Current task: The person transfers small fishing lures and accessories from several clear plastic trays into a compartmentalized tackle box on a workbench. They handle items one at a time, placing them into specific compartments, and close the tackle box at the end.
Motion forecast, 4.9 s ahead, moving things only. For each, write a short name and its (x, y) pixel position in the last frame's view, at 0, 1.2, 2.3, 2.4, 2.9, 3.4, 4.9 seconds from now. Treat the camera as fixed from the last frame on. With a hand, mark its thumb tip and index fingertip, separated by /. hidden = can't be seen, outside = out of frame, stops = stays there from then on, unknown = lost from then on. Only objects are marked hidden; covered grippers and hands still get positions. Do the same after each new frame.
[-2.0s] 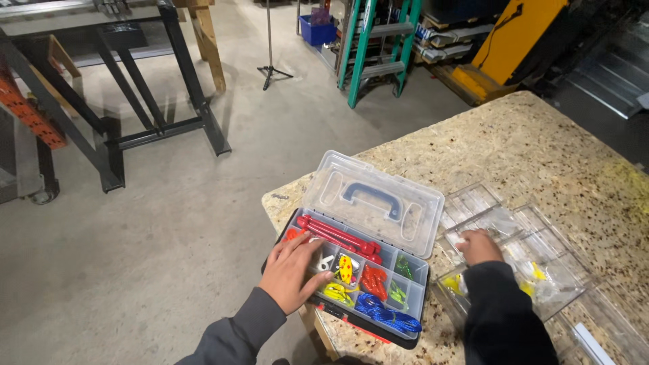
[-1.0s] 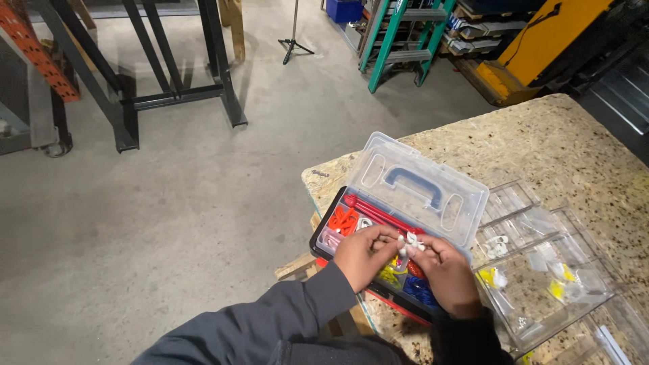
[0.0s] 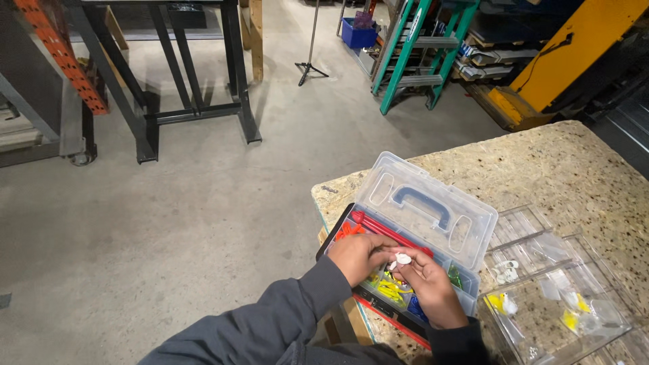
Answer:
bunch of white soft lures: (402, 261) (372, 247) hidden hidden hidden hidden hidden
white soft lures: (505, 272) (505, 272) (506, 264) (506, 263) (507, 258) (508, 252) (405, 248)
left hand: (394, 253)/(395, 247) (367, 238)/(364, 236) (370, 252)/(377, 245) (374, 253)/(380, 247) (379, 256)/(385, 249) (414, 260)/(423, 255) (360, 255)/(366, 255)
right hand: (400, 263)/(394, 251) (389, 251)/(390, 235) (505, 270)/(494, 257) (514, 271)/(497, 258) (501, 269)/(496, 270) (512, 254)/(512, 247) (399, 252)/(398, 244)

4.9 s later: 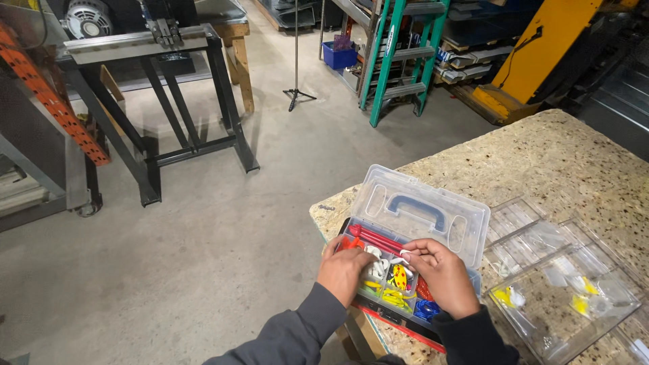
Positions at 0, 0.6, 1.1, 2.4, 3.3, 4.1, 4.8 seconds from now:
white soft lures: (408, 252) (376, 269) hidden hidden hidden hidden hidden
white curly-tail lure: hidden hidden hidden hidden hidden (525, 250) (406, 308)
left hand: (367, 266)/(372, 264) (366, 266)/(365, 262) (362, 263)/(368, 249) (372, 260)/(382, 256) (374, 255)/(385, 253) (383, 263)/(392, 258) (405, 297)/(408, 290)
right hand: (403, 257)/(400, 250) (381, 271)/(375, 254) (425, 252)/(417, 243) (510, 254)/(508, 259) (512, 253)/(507, 254) (519, 242)/(521, 231) (414, 296)/(411, 282)

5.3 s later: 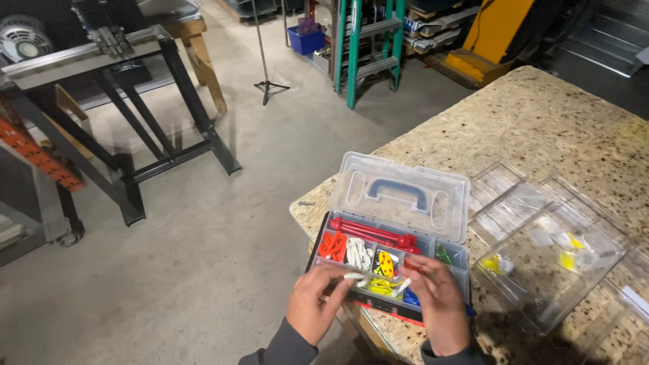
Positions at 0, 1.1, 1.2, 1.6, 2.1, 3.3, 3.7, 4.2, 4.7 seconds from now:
white curly-tail lure: (403, 286) (390, 261) (374, 254) (361, 258) hidden hidden hidden hidden hidden
left hand: (344, 272)/(347, 265) (356, 272)/(354, 263) (357, 273)/(355, 262) (355, 272)/(355, 260) (347, 273)/(354, 261) outside outside outside outside
right hand: (421, 277)/(421, 263) (380, 265)/(380, 256) (374, 265)/(373, 257) (362, 268)/(359, 260) (377, 277)/(370, 259) outside outside outside outside

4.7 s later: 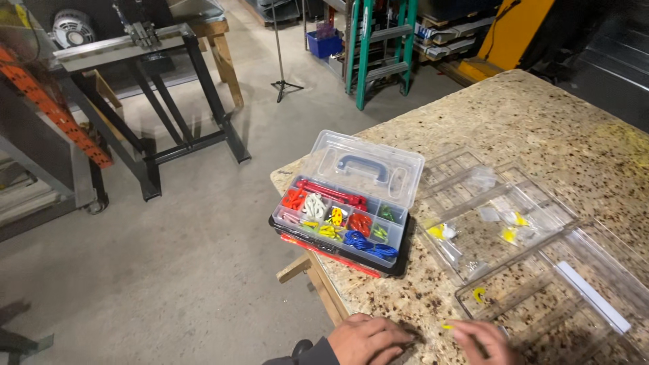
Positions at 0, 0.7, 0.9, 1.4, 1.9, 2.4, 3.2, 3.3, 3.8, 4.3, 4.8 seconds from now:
tackle box with clear hinged lid: (348, 205) (348, 205) (348, 205) (348, 205) (348, 205) (348, 205) (348, 205) (348, 205) (348, 205) (348, 205) (336, 195)
small yellow soft lure: (446, 327) (373, 286) (355, 261) (331, 229) hidden hidden hidden hidden hidden hidden hidden
coiled blue cord: outside outside outside outside outside outside outside outside outside (602, 323) (356, 238)
left hand: (400, 347)/(411, 327) (354, 268)/(360, 266) (337, 244)/(343, 240) (288, 212)/(282, 194) (263, 205)/(265, 196) (293, 164)/(294, 168) (318, 162)/(319, 160) (316, 161)/(316, 161) (308, 159)/(308, 156) (306, 159)/(305, 149) (305, 141)/(296, 135)
right hand: (425, 341)/(421, 327) (378, 281)/(379, 265) (368, 260)/(370, 246) (340, 236)/(338, 228) (324, 217)/(319, 214) (371, 232)/(385, 220) outside outside/(607, 363) outside (554, 318)/(572, 306) (380, 247)/(369, 236)

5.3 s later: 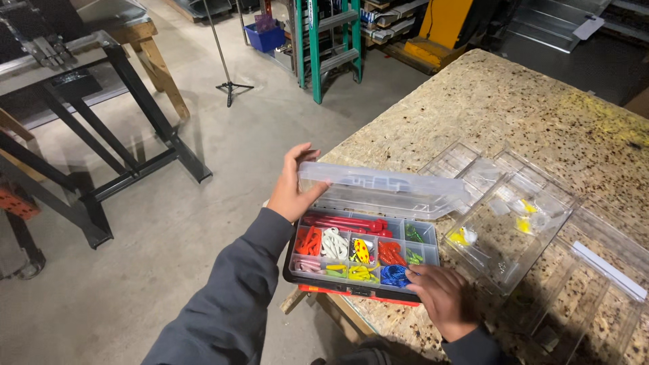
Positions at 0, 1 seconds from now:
tackle box with clear hinged lid: (367, 233) (369, 248)
left hand: (327, 186)/(312, 150) (311, 251)/(313, 224)
right hand: (407, 283)/(405, 277) (416, 284)/(432, 274)

